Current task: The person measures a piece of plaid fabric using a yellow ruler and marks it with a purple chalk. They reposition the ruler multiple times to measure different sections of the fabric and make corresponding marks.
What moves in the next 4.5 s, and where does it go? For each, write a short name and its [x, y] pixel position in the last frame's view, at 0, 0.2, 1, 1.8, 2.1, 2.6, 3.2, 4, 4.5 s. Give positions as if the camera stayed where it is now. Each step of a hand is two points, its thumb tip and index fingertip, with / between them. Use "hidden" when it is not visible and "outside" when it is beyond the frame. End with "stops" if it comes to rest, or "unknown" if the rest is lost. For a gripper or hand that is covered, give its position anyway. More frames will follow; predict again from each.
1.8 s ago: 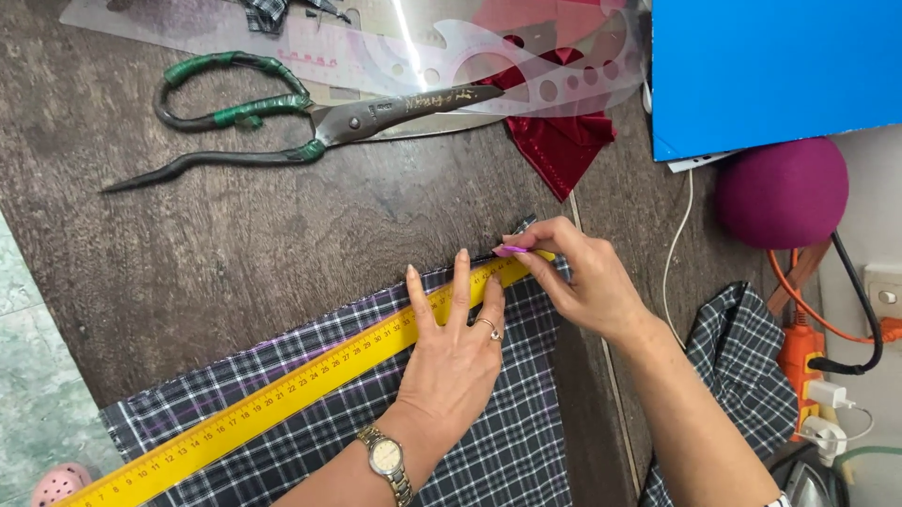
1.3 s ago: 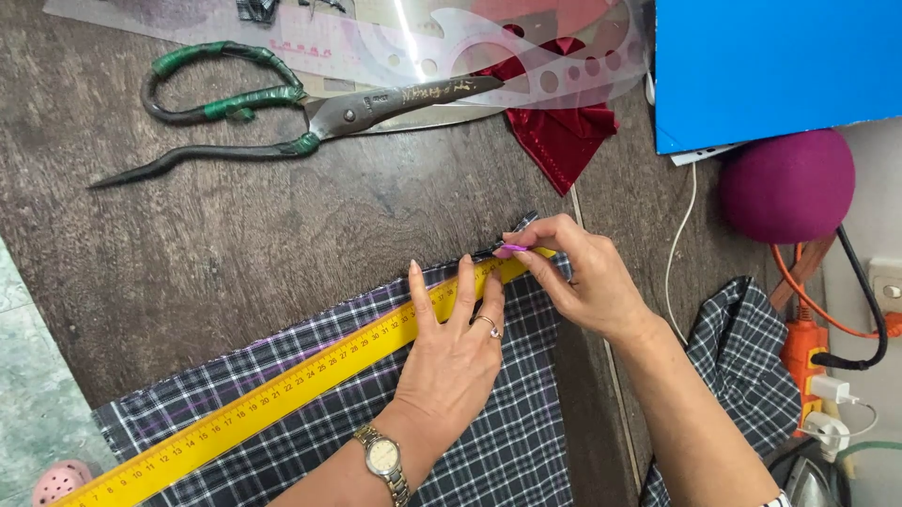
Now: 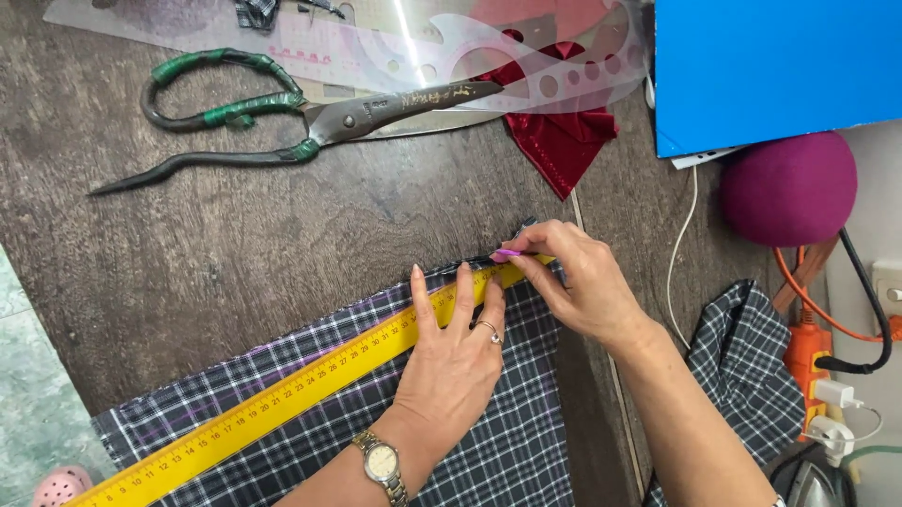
yellow ruler: [327, 373] [327, 373] [318, 380] [303, 390] [305, 385] [327, 372] [300, 399] [202, 468] [200, 465]
purple tailor's chalk: [507, 253] [504, 253] [466, 260] [433, 275] [427, 267] [522, 216] [496, 235] [449, 267] [448, 270]
left hand: [487, 356]/[484, 336] [490, 353]/[486, 332] [487, 358]/[486, 337] [486, 342]/[492, 313] [485, 343]/[491, 316] [481, 347]/[493, 325] [389, 369]/[383, 314] [309, 440]/[312, 369] [307, 427]/[313, 360]
right hand: [514, 259]/[516, 249] [512, 260]/[510, 250] [475, 264]/[473, 260] [435, 281]/[429, 285] [437, 279]/[429, 290] [534, 223]/[530, 238] [506, 242]/[494, 246] [459, 270]/[450, 269] [457, 275]/[445, 275]

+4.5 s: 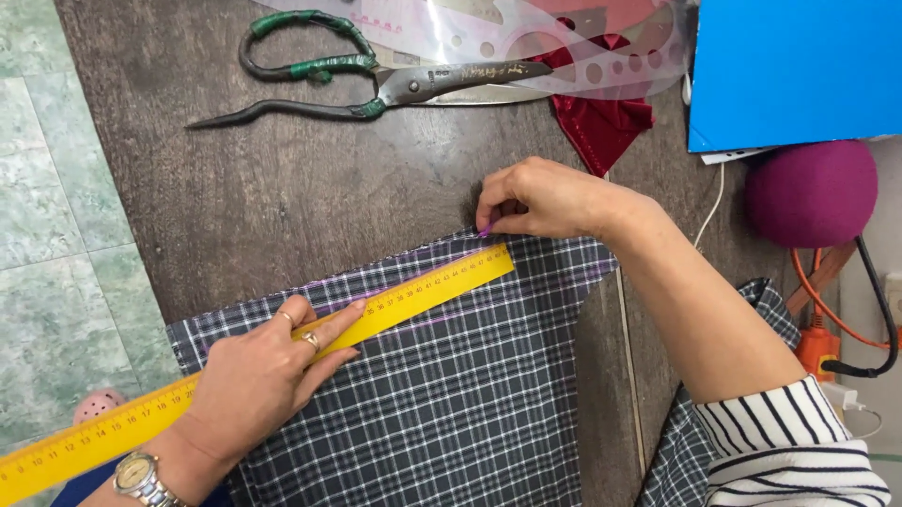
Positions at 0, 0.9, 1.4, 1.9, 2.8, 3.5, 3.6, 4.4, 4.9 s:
yellow ruler: [257, 373] [256, 371] [259, 367] [257, 367] [224, 386] [199, 361] [205, 356] [209, 354] [176, 406]
purple tailor's chalk: [486, 230] [464, 242] [408, 265] [386, 261] [444, 221] [425, 226] [426, 226] [401, 247] [387, 263]
cut plaid fabric piece: [430, 439] [430, 439] [430, 439] [430, 439] [430, 439] [430, 439] [430, 439] [417, 445] [416, 452]
left hand: [349, 356]/[358, 297] [349, 352]/[358, 297] [351, 349]/[361, 297] [350, 349]/[361, 296] [320, 377]/[335, 317] [285, 341]/[283, 292] [286, 329]/[284, 293] [286, 328]/[280, 335] [286, 415]/[293, 336]
right hand: [494, 234]/[483, 234] [471, 245]/[461, 248] [416, 267]/[407, 268] [394, 266]/[383, 265] [454, 223]/[448, 217] [436, 233]/[431, 224] [437, 235]/[431, 225] [408, 249]/[404, 242] [397, 264]/[393, 263]

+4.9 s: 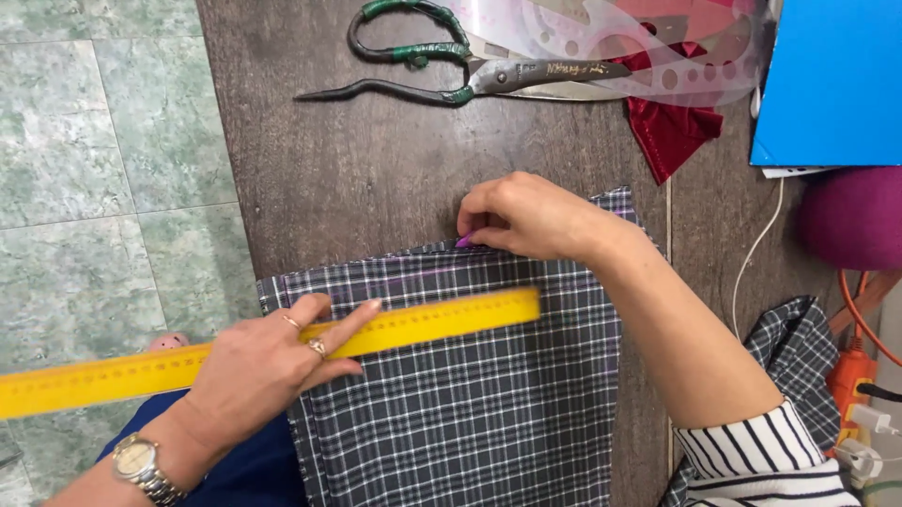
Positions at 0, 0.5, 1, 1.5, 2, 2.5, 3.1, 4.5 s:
yellow ruler: [268, 353] [249, 349] [250, 350] [250, 343] [248, 345] [251, 342] [245, 348] [261, 348]
purple tailor's chalk: [464, 242] [465, 239] [465, 240] [468, 243] [432, 256] [401, 239] hidden [385, 233]
left hand: [358, 375]/[373, 302] [340, 353]/[356, 294] [342, 350]/[356, 291] [341, 343]/[356, 292] [345, 342]/[356, 290] [345, 342]/[355, 291] [345, 338]/[357, 294] [287, 354]/[288, 329]
right hand: [474, 244]/[470, 243] [475, 242]/[468, 241] [477, 240]/[469, 240] [476, 248]/[471, 252] [438, 263]/[430, 263] [408, 232]/[405, 232] [426, 259]/[423, 271] [393, 234]/[387, 224]

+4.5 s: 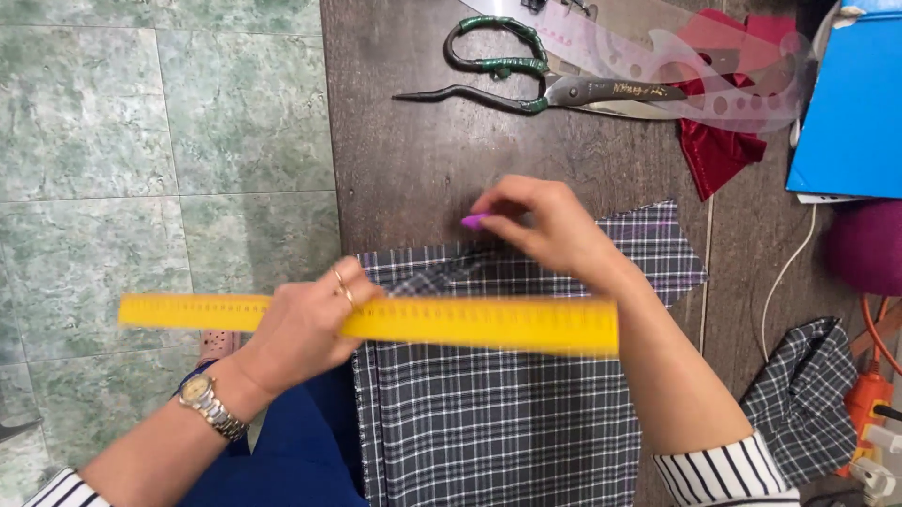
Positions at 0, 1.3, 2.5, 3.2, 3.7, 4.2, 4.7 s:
yellow ruler: [345, 318] [261, 322] [249, 317] [260, 330] [275, 327] [268, 323] [266, 318]
purple tailor's chalk: [472, 221] [486, 246] [429, 263] [479, 216] [488, 221] [485, 238] [483, 247]
left hand: [365, 326]/[371, 303] [347, 335]/[371, 293] [346, 328]/[367, 293] [349, 341]/[373, 301] [362, 336]/[388, 293] [360, 331]/[383, 292] [362, 326]/[382, 290]
right hand: [480, 223]/[474, 213] [494, 248]/[487, 247] [435, 264]/[428, 264] [488, 217]/[483, 210] [497, 220]/[490, 217] [493, 238]/[487, 234] [486, 256]/[481, 253]

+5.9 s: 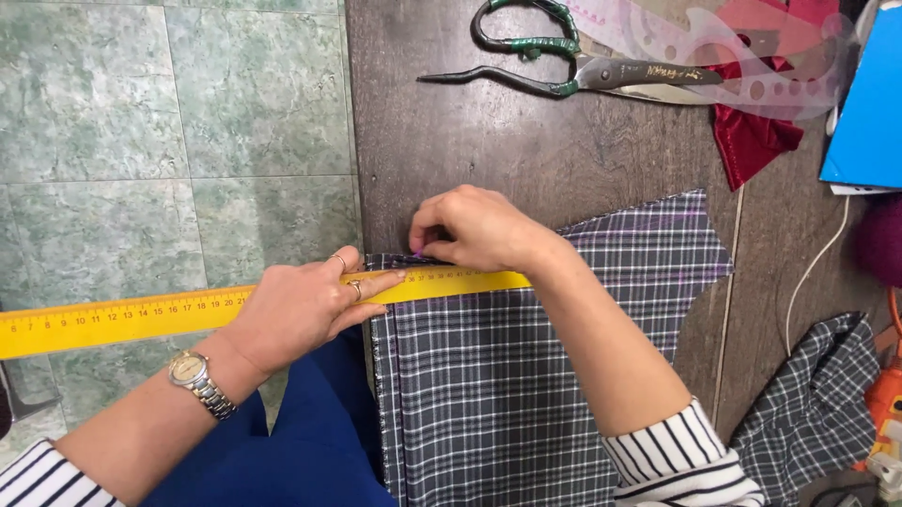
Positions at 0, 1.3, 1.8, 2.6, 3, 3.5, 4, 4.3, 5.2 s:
yellow ruler: [287, 301] [330, 206] [550, 451] outside outside outside outside outside outside
purple tailor's chalk: [420, 251] [557, 431] outside outside outside outside outside outside outside
cut plaid fabric piece: [527, 414] [527, 414] [527, 414] [537, 422] [538, 462] [539, 487] [539, 498] [539, 491] outside
left hand: [383, 311]/[401, 277] [309, 222]/[332, 168] [448, 465]/[486, 480] outside outside outside outside outside outside
right hand: [428, 253]/[422, 252] [563, 441]/[560, 427] outside outside outside outside outside outside outside

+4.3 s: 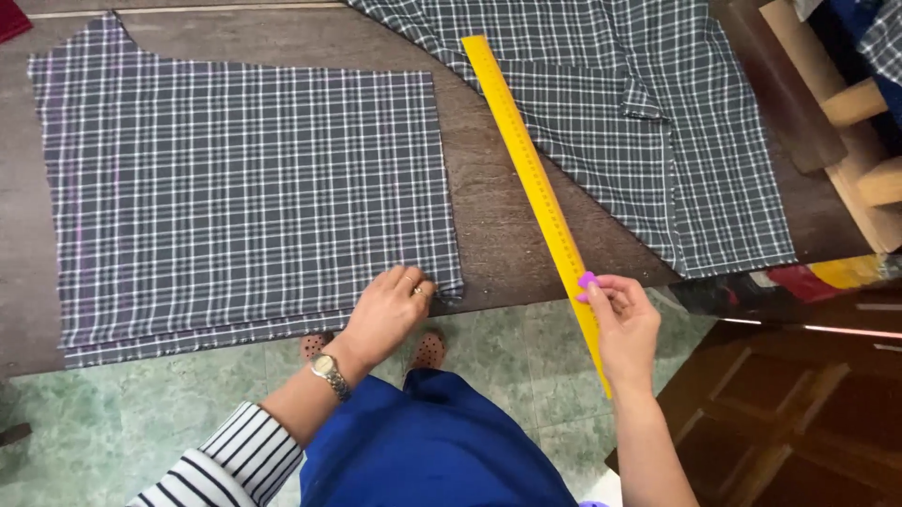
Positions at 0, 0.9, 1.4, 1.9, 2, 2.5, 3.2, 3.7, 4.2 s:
yellow ruler: [544, 206] [541, 208] [525, 197] [506, 193] [502, 193] [436, 179] [253, 106] [246, 128] [324, 127]
purple tailor's chalk: [588, 282] [580, 278] [561, 270] [533, 260] [525, 259] [414, 259] [296, 269] [317, 263] outside
cut plaid fabric piece: [254, 201] [245, 203] [240, 212] [247, 211] [245, 196] [241, 110] [214, 99] stops
left hand: [424, 298]/[423, 292] [402, 285]/[402, 283] [281, 338]/[297, 306] [177, 321]/[206, 295] [165, 300]/[197, 281] [206, 49]/[198, 22] [288, 105]/[326, 95] [300, 146]/[318, 142] outside
right hand: [586, 285]/[592, 277] [581, 284]/[587, 276] [561, 274]/[568, 264] [535, 263]/[542, 254] [527, 263]/[532, 260] [412, 267]/[420, 266] [287, 268]/[294, 272] [317, 266]/[321, 264] outside

